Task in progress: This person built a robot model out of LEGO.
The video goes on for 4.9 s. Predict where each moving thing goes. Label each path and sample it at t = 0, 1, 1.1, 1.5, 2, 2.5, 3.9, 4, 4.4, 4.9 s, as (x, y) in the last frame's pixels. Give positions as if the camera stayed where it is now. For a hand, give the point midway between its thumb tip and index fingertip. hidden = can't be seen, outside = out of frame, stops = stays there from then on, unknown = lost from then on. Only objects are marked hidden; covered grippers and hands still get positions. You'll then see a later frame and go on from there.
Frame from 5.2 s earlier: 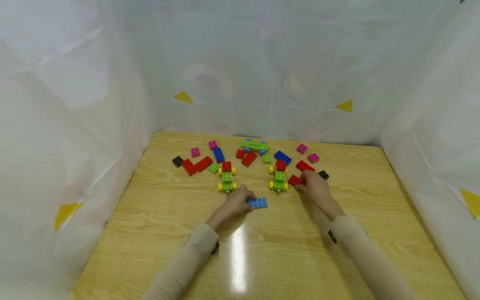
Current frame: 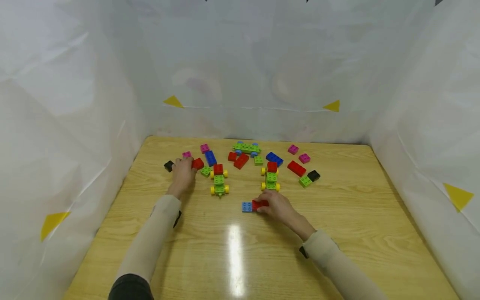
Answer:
red rectangular LEGO brick: (197, 164) (239, 204) (240, 207) (244, 207) stops
left hand: (197, 165) (241, 204) (243, 208) (247, 208) (249, 206) stops
right hand: (258, 207) (259, 209) (259, 209) (260, 209) (259, 209) (260, 209) (259, 208) (259, 209) (259, 208) (289, 187)

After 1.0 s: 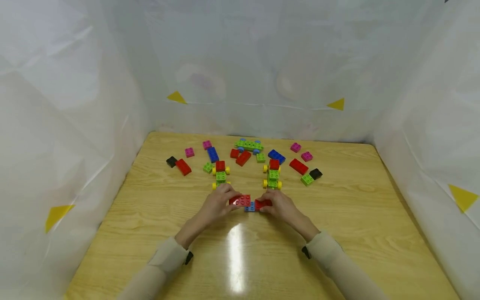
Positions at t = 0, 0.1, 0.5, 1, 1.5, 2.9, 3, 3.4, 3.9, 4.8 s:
red rectangular LEGO brick: (240, 201) (242, 204) (245, 204) stops
left hand: (242, 201) (245, 205) (248, 205) (250, 204) stops
right hand: (261, 206) (261, 207) (261, 207) (261, 207) (261, 206) (261, 206) (261, 206) (261, 206) (291, 185) (307, 182)

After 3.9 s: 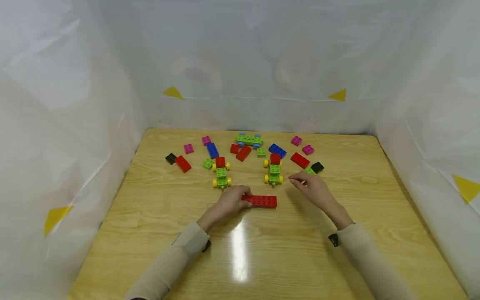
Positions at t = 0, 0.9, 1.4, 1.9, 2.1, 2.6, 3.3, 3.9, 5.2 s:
lime green square LEGO brick: (309, 172) (309, 174) (308, 176) (294, 178) (284, 183) (266, 197) (263, 200) stops
right hand: (292, 180) (309, 176) (310, 176) (295, 179) (285, 185) (267, 198) (263, 201) stops

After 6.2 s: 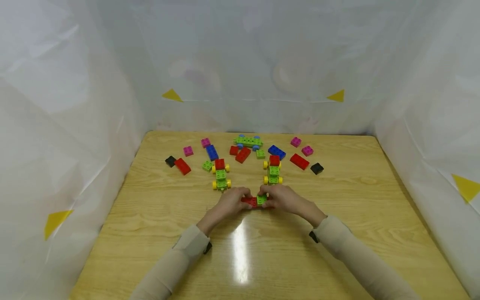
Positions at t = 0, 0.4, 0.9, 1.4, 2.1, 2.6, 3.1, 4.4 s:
lime green square LEGO brick: (207, 165) (207, 165) (207, 165) (207, 165) (208, 166) (208, 166) (201, 163) (253, 201)
left hand: (254, 204) (254, 204) (254, 204) (255, 204) (227, 167) (210, 166) (206, 163) (255, 202)

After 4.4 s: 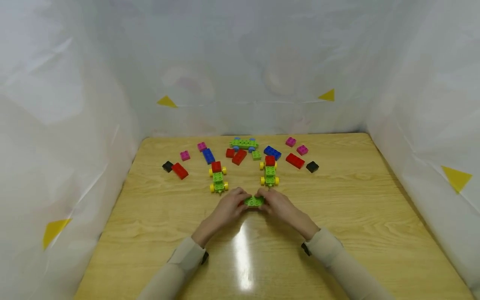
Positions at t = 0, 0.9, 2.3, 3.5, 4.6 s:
left hand: (252, 201) (252, 201) (251, 204) (251, 204) (233, 167)

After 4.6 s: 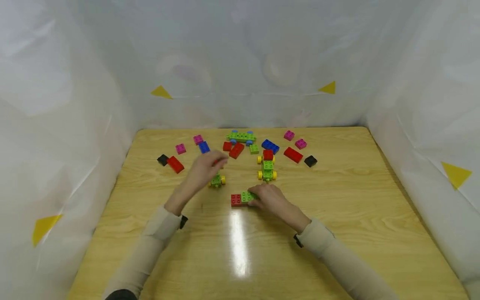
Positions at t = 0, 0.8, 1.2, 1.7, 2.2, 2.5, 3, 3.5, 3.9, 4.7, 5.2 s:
dark blue rectangular LEGO brick: (205, 148) (204, 154) (195, 148) (222, 160) (245, 193) (247, 194) (248, 194) (249, 194) (253, 195) stops
left hand: (230, 162) (203, 151) (196, 147) (224, 161) (247, 195) (249, 197) (251, 196) (252, 197) stops
right hand: (251, 198) (251, 199) (250, 199) (251, 198) (250, 200) (251, 200) (251, 200) (258, 197) stops

